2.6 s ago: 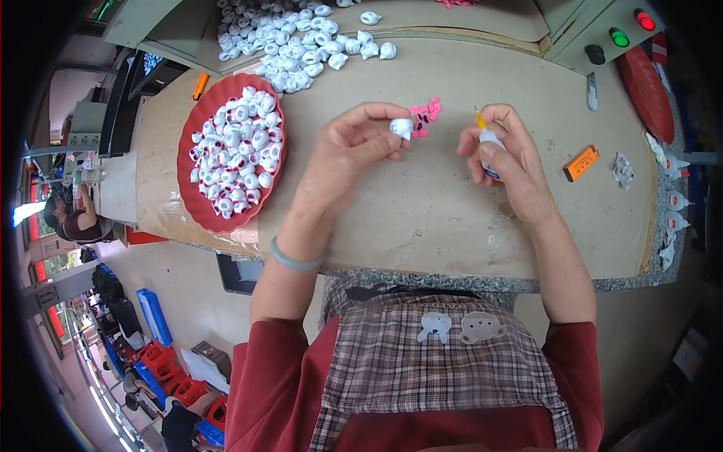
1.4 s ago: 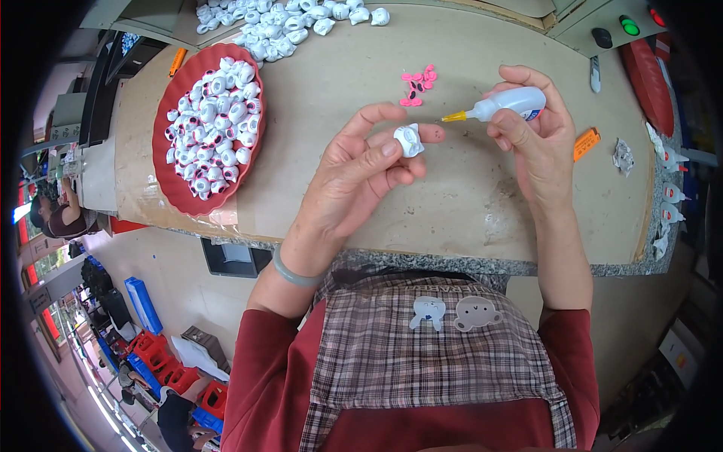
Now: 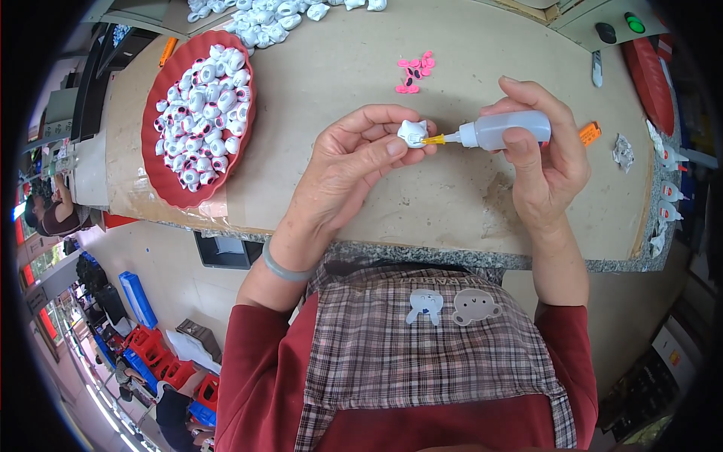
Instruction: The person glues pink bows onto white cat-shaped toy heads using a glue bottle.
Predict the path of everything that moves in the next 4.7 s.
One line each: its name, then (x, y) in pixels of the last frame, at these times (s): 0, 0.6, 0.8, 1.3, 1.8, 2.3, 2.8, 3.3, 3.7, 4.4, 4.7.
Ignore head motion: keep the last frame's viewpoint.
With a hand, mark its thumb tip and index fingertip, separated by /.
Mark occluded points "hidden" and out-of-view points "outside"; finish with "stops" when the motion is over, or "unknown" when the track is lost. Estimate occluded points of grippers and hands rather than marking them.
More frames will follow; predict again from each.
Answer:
right hand: (500, 131)/(506, 86) (502, 132)/(508, 86) (504, 132)/(510, 86) (501, 129)/(510, 85) (495, 131)/(503, 86) (507, 129)/(514, 83) (498, 129)/(505, 86) (520, 129)/(517, 78) (509, 126)/(517, 81) stops

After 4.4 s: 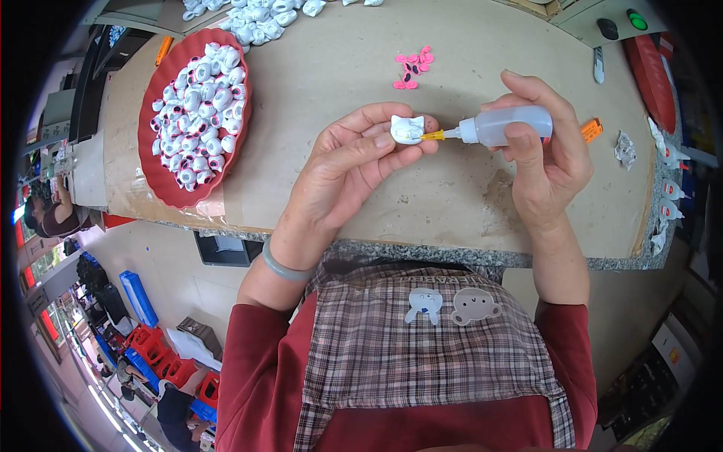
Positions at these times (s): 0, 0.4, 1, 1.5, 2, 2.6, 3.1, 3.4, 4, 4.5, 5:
glue bottle with yellow nozzle: (505, 127) (506, 126) (516, 89) (452, 90) (431, 86) (434, 102) (483, 113) (481, 125) (462, 133) (451, 138) (451, 143)
white cat toy head: (407, 130) (401, 130) (391, 131) (361, 139) (357, 138) (331, 136) (379, 136) (393, 139) (404, 144) (400, 138) (398, 140)
pink toy sunglasses: hidden hidden hidden hidden hidden hidden (436, 117) (427, 137) (409, 153) (405, 148) (403, 150)
right hand: (502, 124)/(507, 77) (505, 121)/(509, 77) (498, 93)/(509, 63) (437, 93)/(433, 77) (422, 90)/(418, 75) (427, 101)/(430, 89) (445, 119)/(433, 115) (439, 139)/(428, 130) (422, 150)/(432, 131) (413, 147)/(434, 127) (408, 150)/(424, 128)

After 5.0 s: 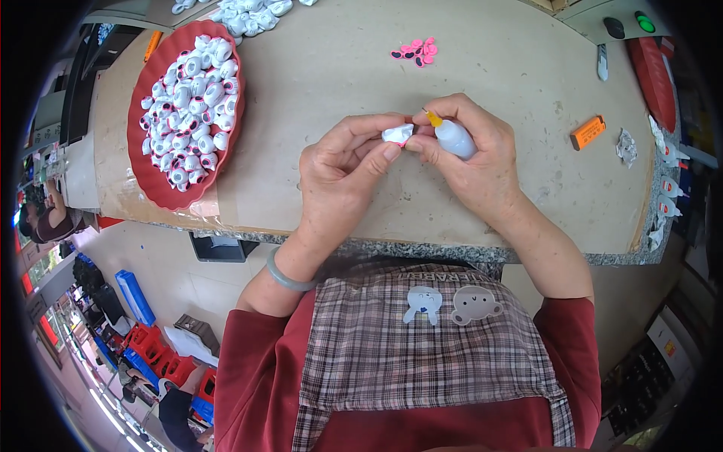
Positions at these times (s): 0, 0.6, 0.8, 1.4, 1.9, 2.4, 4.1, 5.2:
glue bottle with yellow nozzle: (453, 137) (451, 121) (482, 115) (476, 104) (485, 105) (493, 102) (502, 92) (509, 125)
white cat toy head: (398, 134) (396, 127) (425, 120) (423, 107) (432, 106) (201, 141) hidden hidden
white cat toy head: outside outside outside outside outside outside (380, 111) (403, 127)
left hand: (394, 146)/(396, 120) (394, 137)/(397, 118) (412, 137)/(414, 122) (418, 125)/(417, 108) (426, 130)/(430, 107) (218, 150)/(198, 125) (372, 120)/(382, 91) (397, 141)/(405, 105)
right hand: (408, 144)/(425, 122) (412, 132)/(423, 108) (441, 119)/(446, 101) (427, 110)/(433, 99) (438, 110)/(444, 99) (454, 95)/(447, 87) (489, 89)/(487, 59) (511, 126)/(516, 78)

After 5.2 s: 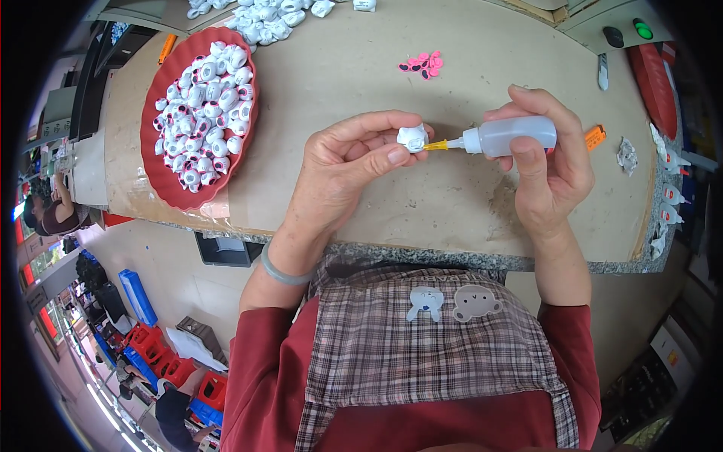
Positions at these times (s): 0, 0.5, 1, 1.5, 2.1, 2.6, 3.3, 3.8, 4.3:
glue bottle with yellow nozzle: (509, 137) (507, 136) (513, 133) (509, 133) (514, 131) (512, 130) (510, 131) (509, 132) (519, 113)
left hand: (407, 151)/(415, 118) (412, 155)/(418, 124) (405, 147)/(412, 120) (403, 143)/(410, 114) (405, 145)/(416, 116) (402, 144)/(416, 115) (394, 145)/(411, 118) stops
right hand: (511, 138)/(517, 93) (510, 137)/(514, 92) (528, 136)/(521, 87) (518, 133)/(516, 85) (526, 135)/(522, 86) (521, 130)/(521, 84) unknown

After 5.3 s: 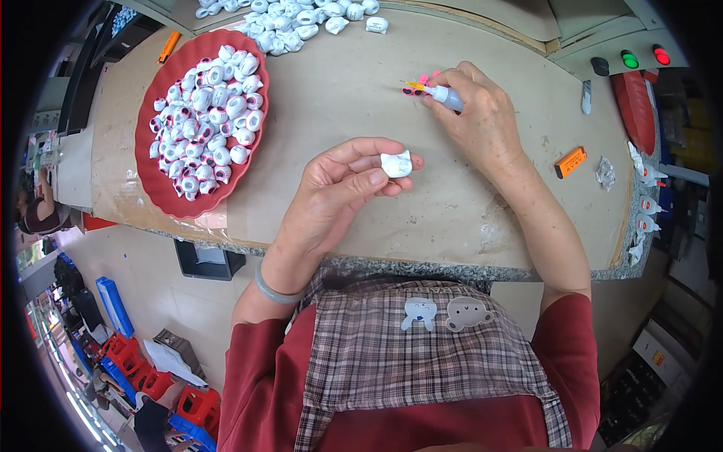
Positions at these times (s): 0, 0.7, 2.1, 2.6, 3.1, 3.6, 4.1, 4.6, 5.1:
glue bottle with yellow nozzle: (445, 97) (437, 101) (470, 152) (458, 161) (452, 165) (449, 164) (443, 162) (469, 150) (481, 139)
white cat toy head: (396, 164) (345, 152) (410, 165) (407, 162) (404, 162) (402, 161) (400, 161) stops
pink toy sunglasses: hidden hidden (418, 172) (412, 168) (413, 168) (411, 169) (408, 168) (397, 170) (390, 174)
left hand: (382, 170)/(398, 146) (336, 161)/(348, 134) (409, 176)/(412, 148) (410, 176)/(413, 149) (406, 172)/(407, 149) (404, 173)/(407, 151) (402, 172)/(405, 151) (387, 166)/(403, 137) (385, 165)/(400, 138)
right hand: (433, 99)/(442, 89) (436, 105)/(428, 90) (434, 167)/(449, 151) (429, 163)/(443, 148) (428, 164)/(449, 149) (421, 166)/(441, 148) (418, 165)/(438, 147) (431, 164)/(441, 130) (451, 143)/(444, 113)

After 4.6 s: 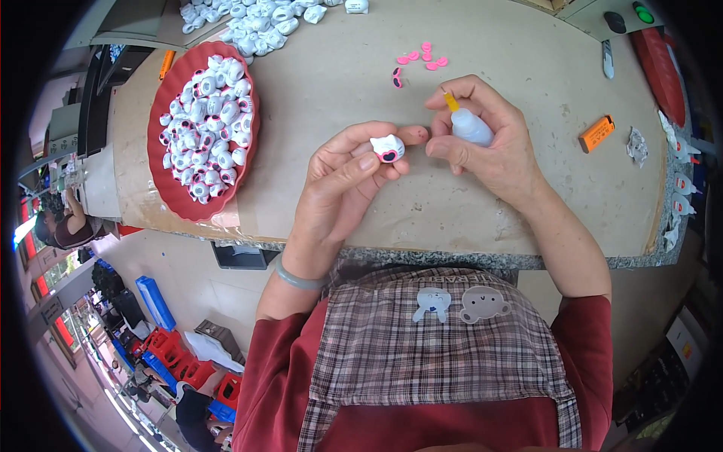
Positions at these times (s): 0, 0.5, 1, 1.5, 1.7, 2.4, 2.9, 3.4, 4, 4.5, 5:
glue bottle with yellow nozzle: (470, 125) (483, 112) (588, 129) (655, 164) (617, 183) (481, 225) (575, 195) (675, 234) (667, 159) (663, 154) (656, 173)
white cat toy head: (387, 148) (387, 144) (379, 154) (426, 162) (434, 168) (444, 167) (446, 167) (447, 159) (446, 162) (408, 161) hidden
pink toy sunglasses: (389, 156) (382, 160) (376, 164) (415, 172) (430, 176) (441, 174) (448, 173) (449, 165) (443, 170) hidden hidden
crumpled white tissue: (637, 146) (637, 146) (637, 146) (637, 150) (572, 158) (462, 166) (507, 167) (628, 192) (651, 149) (633, 136) (620, 143)
left hand: (375, 153)/(393, 119) (375, 152)/(392, 120) (368, 169)/(381, 133) (409, 169)/(424, 138) (425, 174)/(437, 146) (445, 181)/(447, 154) (439, 173)/(450, 146) (440, 164)/(446, 135) (434, 168)/(452, 136) (402, 150)/(416, 143) (213, 120)/(200, 94)
right hand: (427, 146)/(436, 106) (448, 120)/(438, 87) (555, 122)/(559, 108) (639, 148)/(640, 146) (584, 165)/(590, 148) (461, 185)/(467, 177) (529, 168)/(547, 155) (657, 209)/(667, 186) (653, 136)/(659, 136) (650, 133)/(650, 135) (638, 147)/(641, 140)

